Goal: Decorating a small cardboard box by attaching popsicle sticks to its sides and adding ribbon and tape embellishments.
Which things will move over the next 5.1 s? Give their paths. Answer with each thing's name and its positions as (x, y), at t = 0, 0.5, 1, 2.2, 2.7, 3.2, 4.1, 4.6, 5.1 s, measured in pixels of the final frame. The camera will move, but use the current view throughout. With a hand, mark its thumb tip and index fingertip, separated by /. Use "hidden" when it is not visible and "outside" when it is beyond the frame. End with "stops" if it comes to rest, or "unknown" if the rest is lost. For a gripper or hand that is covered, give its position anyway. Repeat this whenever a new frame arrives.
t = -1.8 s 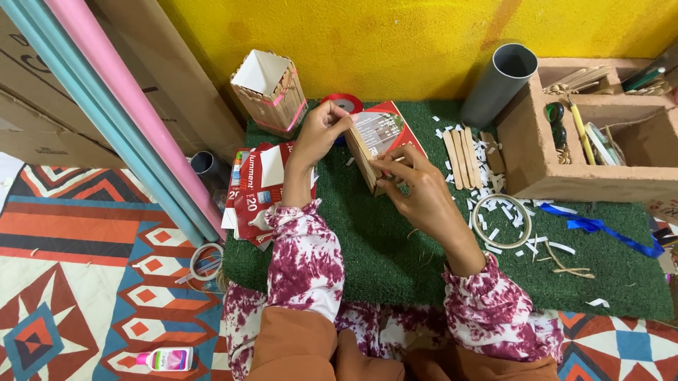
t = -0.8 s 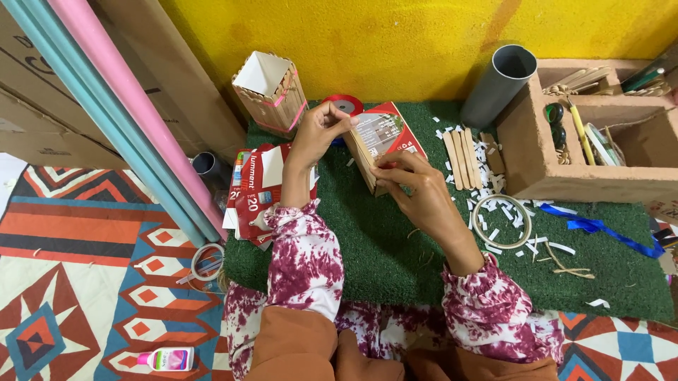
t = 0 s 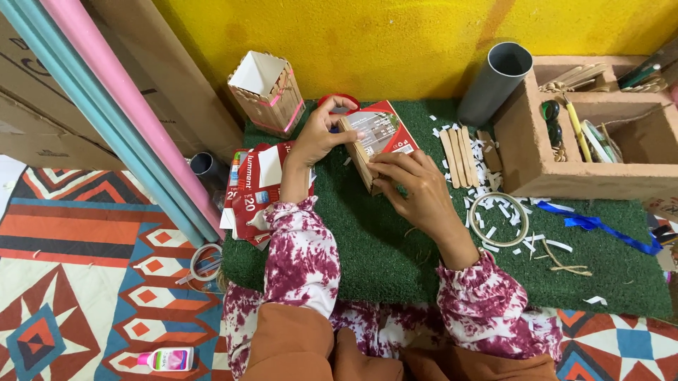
left hand: (363, 134)/(354, 103) (365, 135)/(356, 101) (354, 121)/(357, 108) (359, 147)/(368, 104) (359, 147)/(367, 124) (355, 149)/(365, 130) (344, 125)/(337, 110) (357, 134)/(350, 110) (349, 134)/(345, 109)
right hand: (376, 179)/(370, 169) (376, 180)/(368, 155) (450, 136)/(435, 124) (374, 177)/(373, 164) (374, 175)/(374, 162) (372, 177)/(373, 162) (425, 139)/(413, 128) (422, 145)/(411, 137) (430, 138)/(421, 131)

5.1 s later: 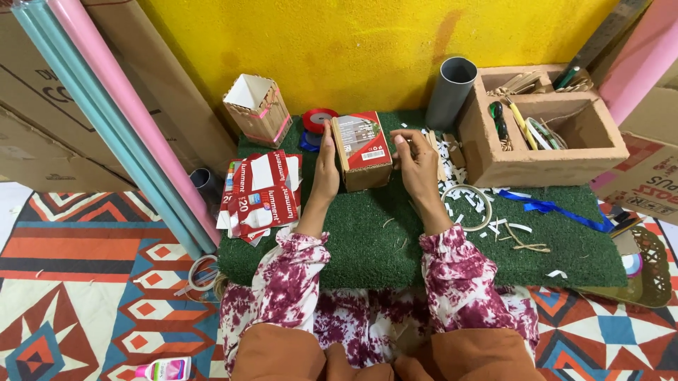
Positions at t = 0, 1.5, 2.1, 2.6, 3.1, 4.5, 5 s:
thin white tape roll: (465, 208) (465, 208) (473, 204) (467, 204) (457, 199) (455, 205) (451, 206)
left hand: (331, 139)/(328, 120) (442, 193)/(446, 182) (441, 190)/(448, 183) (446, 212)/(449, 200) (443, 197)/(446, 192) (445, 200)/(438, 206) (433, 188)/(434, 202)
right hand: (399, 138)/(392, 134) (452, 236)/(456, 221) (481, 234)/(482, 226) (479, 227)/(474, 223) (477, 215)/(469, 201) (461, 220)/(458, 218) (467, 225)/(467, 217)

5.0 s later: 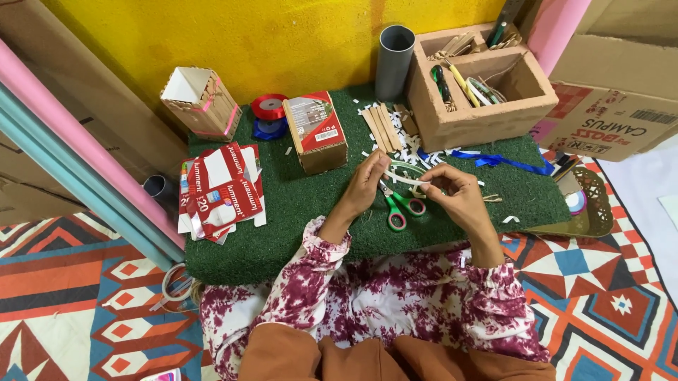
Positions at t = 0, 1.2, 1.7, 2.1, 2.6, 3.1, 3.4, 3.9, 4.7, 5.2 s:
green-handled scissors: (396, 202) (396, 202) (396, 202) (397, 204) (397, 204) (407, 218) (443, 190) (435, 162) (422, 162) (415, 179)
left hand: (386, 159)/(390, 173) (400, 179)/(406, 176) (402, 167)/(402, 166) (395, 163)/(396, 165) (392, 160)/(394, 163) (390, 158)/(391, 161) (389, 157)/(391, 160) (387, 156)/(390, 158) (388, 157)/(391, 158) (382, 155)/(384, 157)
right hand: (423, 189)/(422, 182) (417, 185)/(412, 180) (423, 178)/(417, 171) (397, 220)/(418, 208) (407, 225)/(413, 218) (433, 230)/(428, 225) (469, 207)/(463, 180) (456, 181)/(454, 154) (443, 172)/(436, 151) (427, 195)/(428, 172)

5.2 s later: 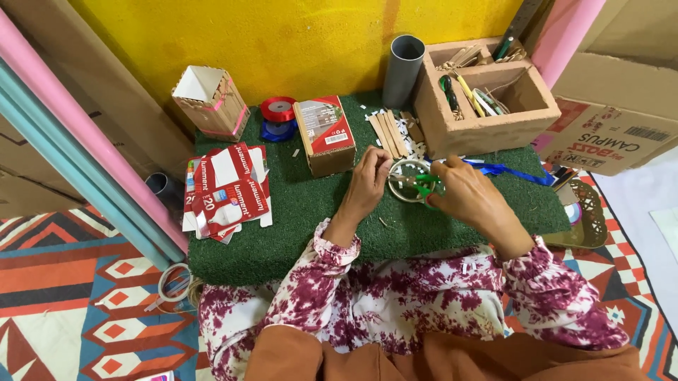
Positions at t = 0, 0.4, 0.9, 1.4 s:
green-handled scissors: (422, 183) (420, 197) stops
right hand: (433, 199)/(434, 176) (415, 173)/(409, 176) (410, 162)/(403, 164) (400, 142)/(407, 128)

